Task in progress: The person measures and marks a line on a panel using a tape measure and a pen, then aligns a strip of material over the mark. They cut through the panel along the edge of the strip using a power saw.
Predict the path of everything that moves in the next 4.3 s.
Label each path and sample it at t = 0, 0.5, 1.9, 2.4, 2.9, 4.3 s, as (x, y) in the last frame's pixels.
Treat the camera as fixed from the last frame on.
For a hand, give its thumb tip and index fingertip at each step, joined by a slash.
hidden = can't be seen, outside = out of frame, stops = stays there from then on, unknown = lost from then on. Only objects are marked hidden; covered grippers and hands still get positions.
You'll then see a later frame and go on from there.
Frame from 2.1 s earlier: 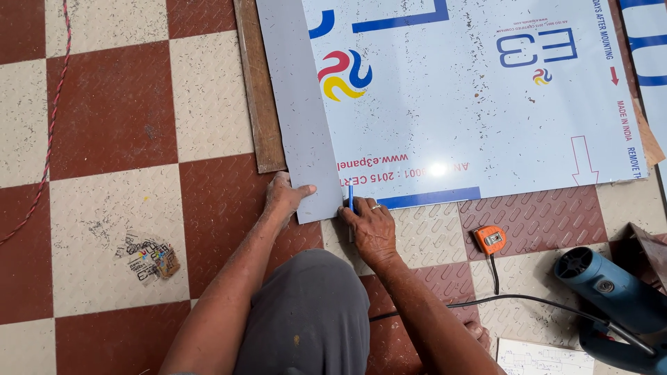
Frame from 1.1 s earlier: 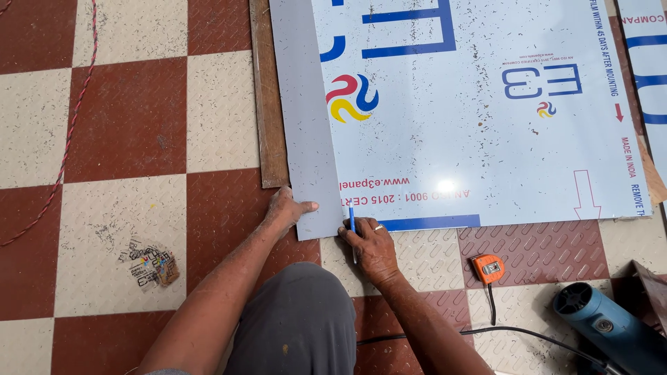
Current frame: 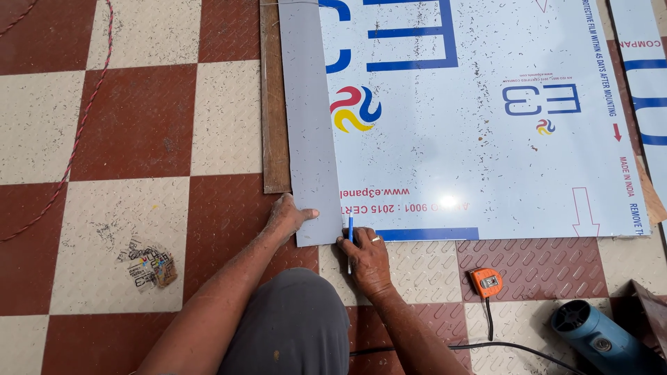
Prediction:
long grey guide strip: (310, 123) (310, 129) (313, 150) (314, 154) (315, 152) (309, 128)
blue and white pen: (350, 241) (351, 244) (352, 244) (354, 244) (353, 244) (353, 266)
left hand: (316, 212)/(295, 203) (317, 215)/(296, 205) (315, 216)/(294, 204) (315, 218)/(296, 208) (315, 217)/(298, 209) (331, 170)/(324, 149)
right hand: (351, 249)/(342, 238) (352, 252)/(342, 242) (351, 251)/(340, 244) (348, 253)/(341, 246) (347, 252)/(341, 245) (347, 300)/(346, 277)

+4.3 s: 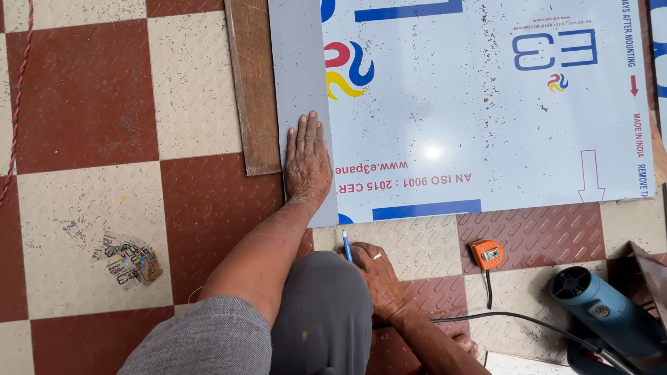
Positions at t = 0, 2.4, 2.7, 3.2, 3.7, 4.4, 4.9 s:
long grey guide strip: (301, 99) (298, 118) (303, 120) (306, 124) (306, 129) (307, 134) (307, 134)
blue and white pen: (347, 248) (381, 244) stops
blue power saw: (611, 318) hidden (649, 282) (470, 239) (411, 261) (407, 262) (401, 252)
left hand: (325, 146)/(318, 122) (324, 158)/(315, 135) (326, 162)/(319, 139) (328, 166)/(320, 143) (325, 167)/(320, 144) stops

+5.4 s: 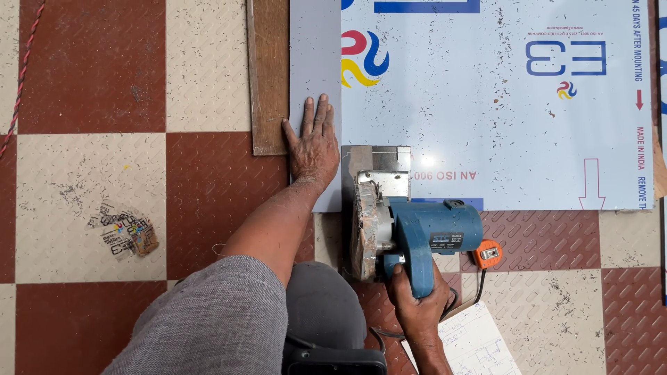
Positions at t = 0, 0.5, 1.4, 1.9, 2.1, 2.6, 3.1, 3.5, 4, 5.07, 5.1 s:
long grey guide strip: (315, 85) (318, 79) (320, 82) (322, 88) (323, 91) (325, 87) (324, 90) (322, 88) (320, 68) outside outside
blue power saw: (409, 227) (407, 208) (409, 165) (408, 141) (409, 130) (410, 94) (413, 64) (412, 59) (403, 78) (417, 72) (419, 72)
left hand: (331, 134)/(329, 106) (332, 137)/(331, 109) (331, 132)/(334, 102) (332, 141)/(337, 105) (333, 142)/(337, 108) (337, 142)/(339, 112) (340, 142)/(339, 111) (339, 140)/(338, 109) (334, 149)/(333, 120) (345, 31)/(340, 1) (345, 27)/outside
right hand: (399, 267)/(399, 264) (398, 249)/(398, 253) (402, 198)/(403, 207) (404, 168)/(403, 176) (404, 155)/(404, 162) (409, 112)/(407, 120) (409, 74)/(408, 86) (408, 68)/(408, 80) (401, 95)/(400, 103) (410, 99)/(408, 106) (411, 99)/(409, 106)

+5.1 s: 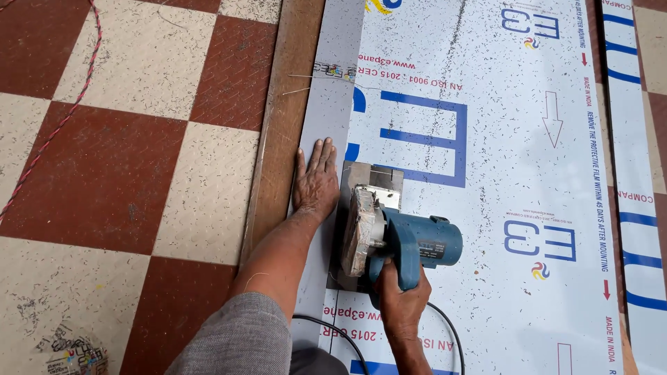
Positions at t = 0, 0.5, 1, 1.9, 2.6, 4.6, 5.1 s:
long grey guide strip: (328, 129) (340, 111) (326, 120) (320, 108) (319, 98) (317, 116) (317, 116)
blue power saw: (396, 234) (399, 225) (398, 204) (403, 102) (407, 63) (403, 62) (410, 59)
left hand: (333, 171)/(332, 146) (335, 164)/(334, 138) (333, 175)/(331, 145) (336, 172)/(333, 144) (337, 184)/(333, 156) unknown
right hand: (389, 259)/(386, 262) (386, 258)/(386, 267) (392, 229)/(391, 237) (401, 111)/(401, 117) (407, 65)/(407, 76) (410, 58)/(412, 68) (411, 57)/(412, 67)

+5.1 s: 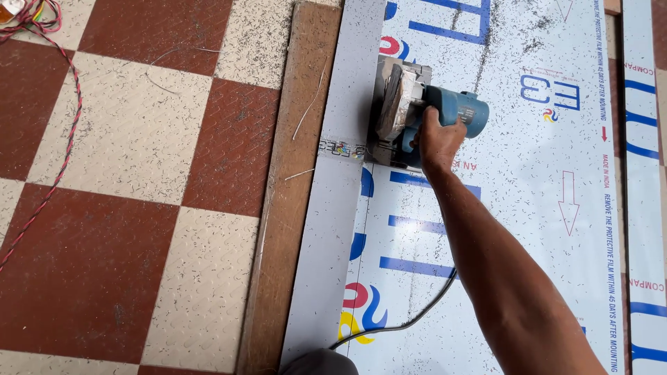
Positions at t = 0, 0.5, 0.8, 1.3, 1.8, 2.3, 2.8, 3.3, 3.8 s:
long grey guide strip: (336, 182) (336, 182) (336, 182) (355, 90) (363, 22) (357, 30) (350, 38) (341, 57) (335, 88)
blue power saw: (427, 111) (434, 114) (420, 121) (419, 143) (406, 184) (406, 157) (407, 112) (408, 74) (410, 48)
black power cord: (401, 327) (253, 151) (213, 103) stops
right hand: (429, 110)/(429, 119) (434, 113)/(429, 123) (424, 123)/(420, 131) (413, 164)/(410, 174) (396, 215)/(406, 201) (396, 187)/(399, 184) (398, 137)/(399, 141) (402, 94)/(401, 102) (405, 61)/(404, 70)

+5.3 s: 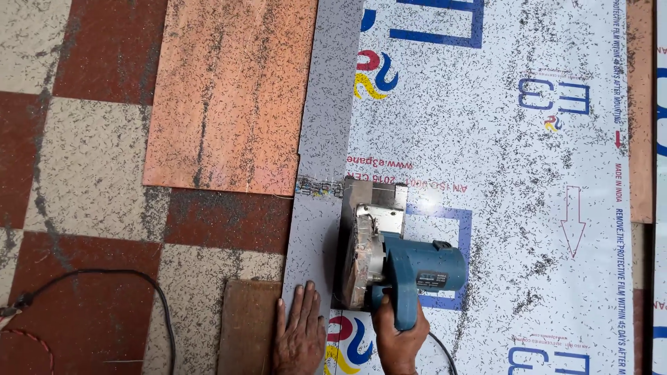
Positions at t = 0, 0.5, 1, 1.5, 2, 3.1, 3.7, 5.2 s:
long grey guide strip: (318, 198) (322, 198) (330, 170) (330, 165) (330, 192) (332, 129) (335, 119) (335, 143)
blue power saw: (398, 258) (393, 255) (398, 251) (397, 234) (400, 198) (406, 131) (411, 97) (420, 52)
left hand: (324, 318)/(314, 289) (317, 259)/(316, 235) (337, 164)/(334, 138) (337, 166)/(333, 140) (339, 169)/(336, 142) (338, 169)/(335, 141) (341, 180)/(336, 151) (343, 182)/(339, 155)
right hand: (386, 297)/(388, 293) (386, 280)/(387, 280) (389, 286)/(389, 290) (389, 267)/(390, 272) (398, 222)/(396, 231) (406, 139)/(403, 148) (413, 99)/(412, 109) (422, 41)/(423, 52)

